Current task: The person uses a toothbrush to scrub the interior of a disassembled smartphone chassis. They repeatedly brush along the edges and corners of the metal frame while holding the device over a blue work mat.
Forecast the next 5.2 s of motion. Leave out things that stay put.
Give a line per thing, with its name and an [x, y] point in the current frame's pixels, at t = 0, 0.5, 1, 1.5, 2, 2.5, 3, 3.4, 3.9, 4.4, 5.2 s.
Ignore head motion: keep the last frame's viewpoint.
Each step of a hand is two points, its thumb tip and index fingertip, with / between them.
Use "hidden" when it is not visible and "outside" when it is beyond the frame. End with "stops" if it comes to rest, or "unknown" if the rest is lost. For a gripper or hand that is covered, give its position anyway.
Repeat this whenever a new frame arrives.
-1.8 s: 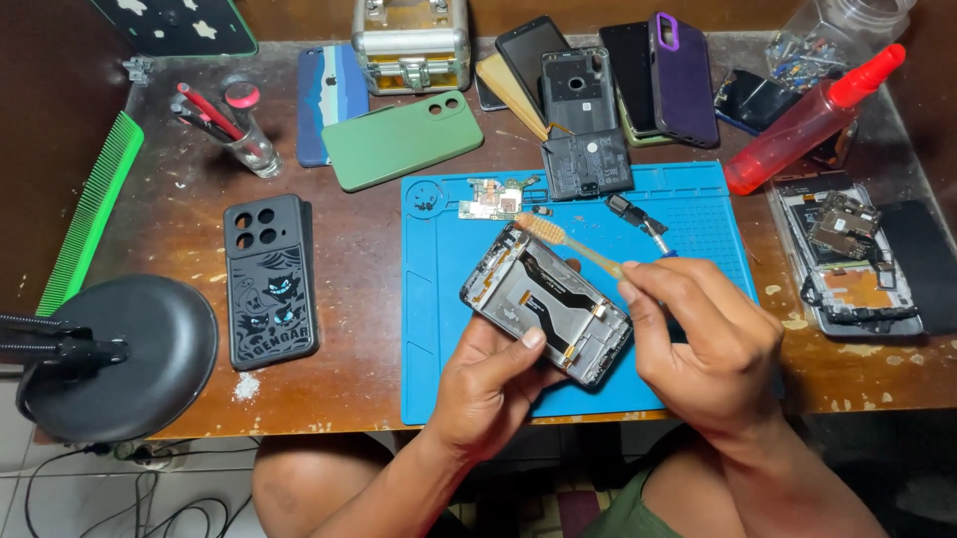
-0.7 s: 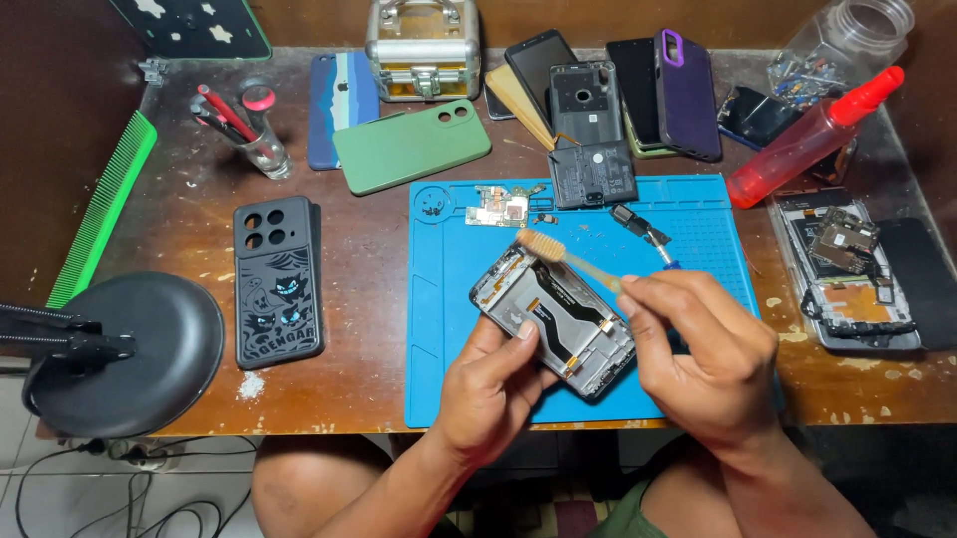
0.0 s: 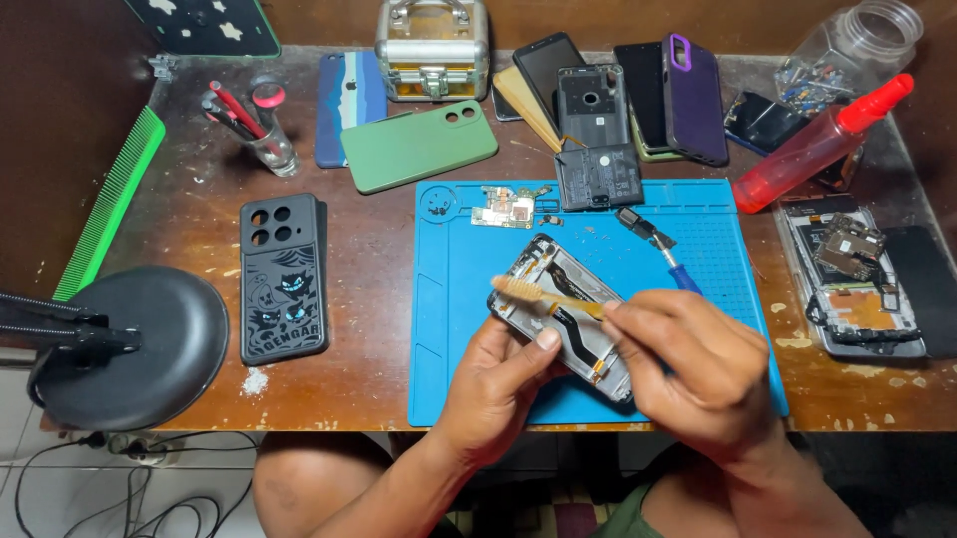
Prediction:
disassembled smartphone chassis: [568, 321] [572, 318] [572, 312] [569, 311] [576, 313] [573, 317] [556, 291] [539, 278] stops
tan toothbrush: [568, 302] [592, 275] [604, 269] [575, 291] [564, 289] [572, 288] [546, 306] [559, 289] [558, 296] [552, 303] [579, 279]
left hand: [555, 334]/[563, 293] [549, 330]/[553, 290] [546, 329]/[545, 290] [550, 339]/[523, 276] [544, 338]/[516, 249] [543, 349]/[518, 273] [532, 335]/[523, 256] [534, 345]/[508, 243] stops
right hand: [608, 323]/[610, 314] [642, 297]/[633, 296] [655, 296]/[645, 291] [625, 317]/[622, 312] [613, 311]/[604, 305] [621, 312]/[617, 305] [592, 328]/[589, 319] [607, 313]/[600, 304] [607, 325]/[604, 311] [607, 327]/[598, 314] [629, 309]/[621, 302]

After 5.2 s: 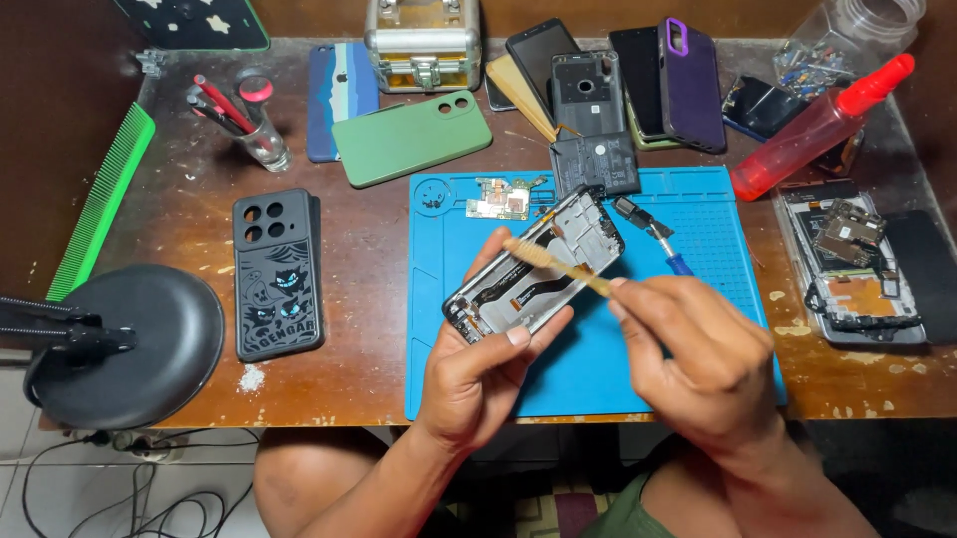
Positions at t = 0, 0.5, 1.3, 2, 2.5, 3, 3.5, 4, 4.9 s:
tan toothbrush: [573, 271] [602, 251] [601, 252] [579, 261] [572, 273] [539, 314] [572, 275] [561, 296] [569, 284]
left hand: [528, 332]/[501, 236] [527, 334]/[503, 237] [496, 322]/[502, 237] [438, 286]/[495, 230] [439, 292]/[502, 235] [455, 300]/[499, 229] [476, 299]/[504, 232] [474, 297]/[501, 231] [442, 276]/[502, 229]
right hand: [624, 300]/[616, 293] [654, 284]/[644, 274] [652, 283]/[639, 272] [631, 295]/[621, 282] [621, 308]/[614, 291] [602, 335]/[588, 330] [622, 305]/[614, 293] [610, 326]/[603, 310] [618, 315]/[617, 308]

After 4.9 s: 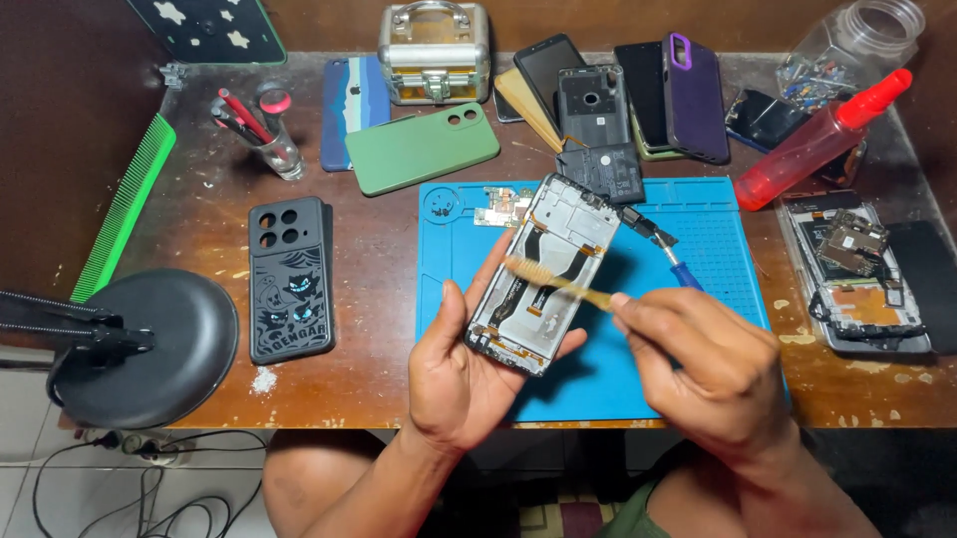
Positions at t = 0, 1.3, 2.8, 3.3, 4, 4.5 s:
tan toothbrush: [574, 288] [588, 278] [568, 315] [571, 305] [565, 313] [592, 275]
right hand: [622, 319]/[622, 312] [636, 307]/[635, 306] [623, 336]/[616, 332] [627, 322]/[623, 328] [621, 333]/[617, 335] [638, 301]/[636, 297]

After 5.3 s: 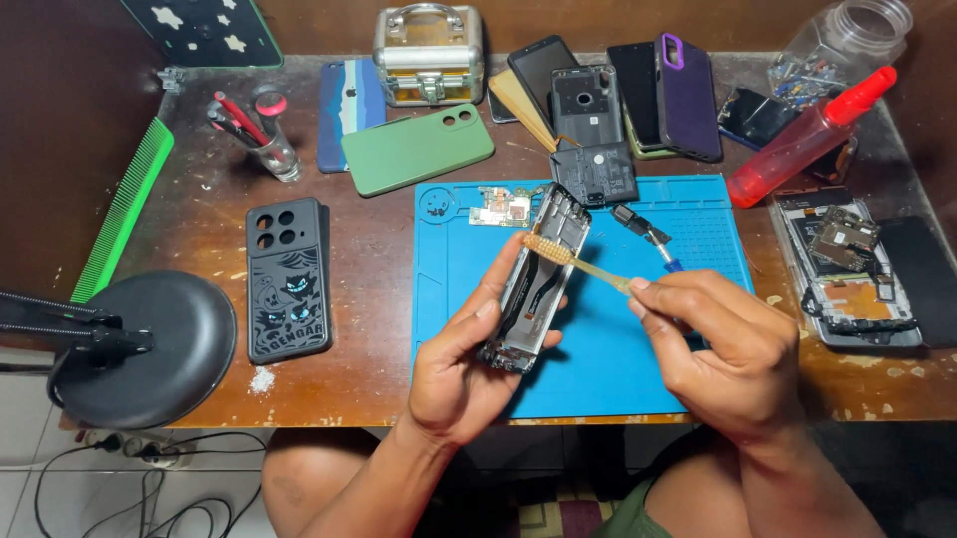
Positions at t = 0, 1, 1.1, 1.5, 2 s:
disassembled smartphone chassis: [535, 279] [539, 283] [542, 285] [546, 286] [554, 296]
tan toothbrush: [594, 271] [605, 278] [618, 259] [613, 267] [634, 239]
left hand: [495, 306]/[519, 242] [509, 316]/[528, 249] [514, 318]/[533, 249] [510, 318]/[532, 250] [505, 315]/[535, 252]
right hand: [639, 298]/[637, 298] [652, 305]/[653, 301] [665, 288]/[663, 284] [657, 295]/[659, 291] [678, 269]/[680, 268]

